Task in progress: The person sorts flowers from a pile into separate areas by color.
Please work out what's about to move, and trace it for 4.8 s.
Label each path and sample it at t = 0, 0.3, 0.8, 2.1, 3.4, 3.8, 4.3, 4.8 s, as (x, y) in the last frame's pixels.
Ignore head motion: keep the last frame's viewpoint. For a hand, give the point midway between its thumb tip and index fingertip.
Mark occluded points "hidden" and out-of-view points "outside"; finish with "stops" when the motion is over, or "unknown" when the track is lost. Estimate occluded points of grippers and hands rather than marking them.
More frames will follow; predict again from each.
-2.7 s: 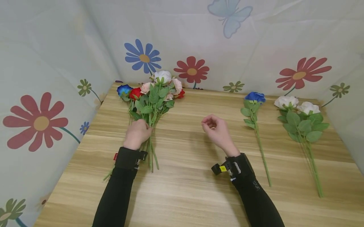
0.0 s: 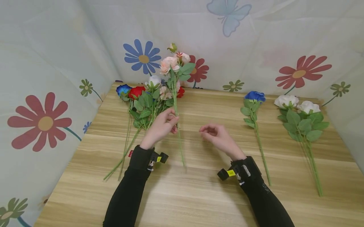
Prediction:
pink flower sprig: (174, 91) (185, 93) (191, 97) (209, 116) (210, 118) (215, 118) stops
left hand: (182, 118) (193, 120) (199, 125) stops
right hand: (203, 132) (201, 139) (199, 148) (216, 156) (216, 154) stops

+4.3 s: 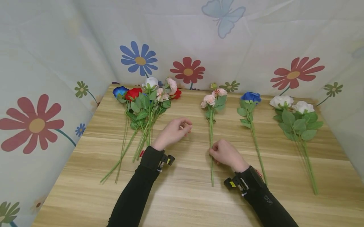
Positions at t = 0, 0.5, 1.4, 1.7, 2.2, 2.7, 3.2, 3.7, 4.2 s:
white rose: (151, 105) (151, 105) (151, 105) (151, 105) (151, 105) (150, 105) (152, 105) (151, 102) (160, 93)
left hand: (195, 126) (195, 126) (172, 119) (162, 120) (152, 127) (153, 134) (160, 127) (162, 123) (169, 121)
right hand: (215, 152) (214, 152) (203, 127) (195, 126) (185, 127) (185, 128) (186, 127) (188, 127) (193, 124)

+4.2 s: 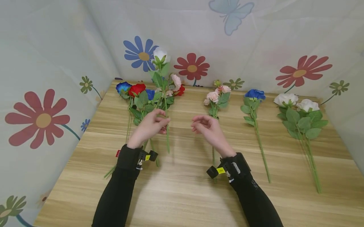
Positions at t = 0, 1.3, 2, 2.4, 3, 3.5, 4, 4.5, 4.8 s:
white rose: (164, 90) (214, 96) (217, 98) (217, 100) (227, 106) (253, 112) (291, 118) (307, 125) (306, 126)
left hand: (172, 118) (211, 137) (213, 140) (212, 136) (206, 125) (217, 125) (222, 128) stops
right hand: (196, 122) (215, 115) (213, 118) (214, 119) (226, 123) (254, 127) (292, 133) (313, 142) (308, 146)

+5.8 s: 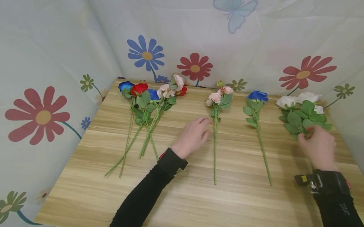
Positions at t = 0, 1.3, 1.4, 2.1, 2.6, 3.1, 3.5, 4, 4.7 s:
left hand: (213, 125) (172, 117) (168, 117) (157, 120) (156, 124) (156, 127) (156, 127) (165, 126) (172, 129)
right hand: (303, 132) (240, 116) (236, 116) (212, 116) (208, 120) stops

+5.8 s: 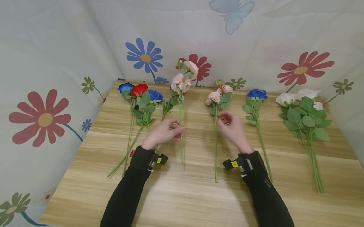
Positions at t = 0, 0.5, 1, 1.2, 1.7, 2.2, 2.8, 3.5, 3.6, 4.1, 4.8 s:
pale pink flower sprig: (181, 101) (196, 104) (209, 109) (214, 112) (212, 117) stops
left hand: (186, 129) (199, 133) (212, 138) (215, 140) (213, 144) (212, 137) (206, 131) (195, 124) (193, 124) (173, 121) (159, 126)
right hand: (220, 118) (227, 118) (232, 118) (232, 118) (232, 118) (231, 119) (229, 120) (222, 121) (221, 121) (209, 123) (200, 128)

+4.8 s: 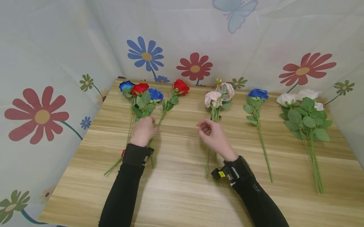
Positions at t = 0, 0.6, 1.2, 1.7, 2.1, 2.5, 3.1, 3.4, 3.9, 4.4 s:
red rose: (164, 115) (163, 116) (154, 107) (157, 100) (166, 104) (175, 117) (176, 120) (174, 119) stops
left hand: (160, 125) (157, 131) (146, 126) (155, 118) (167, 123) (175, 136) (177, 133) (174, 131) stops
right hand: (201, 128) (200, 128) (201, 128) (204, 126) (206, 124) (209, 123) (215, 119) (214, 120) stops

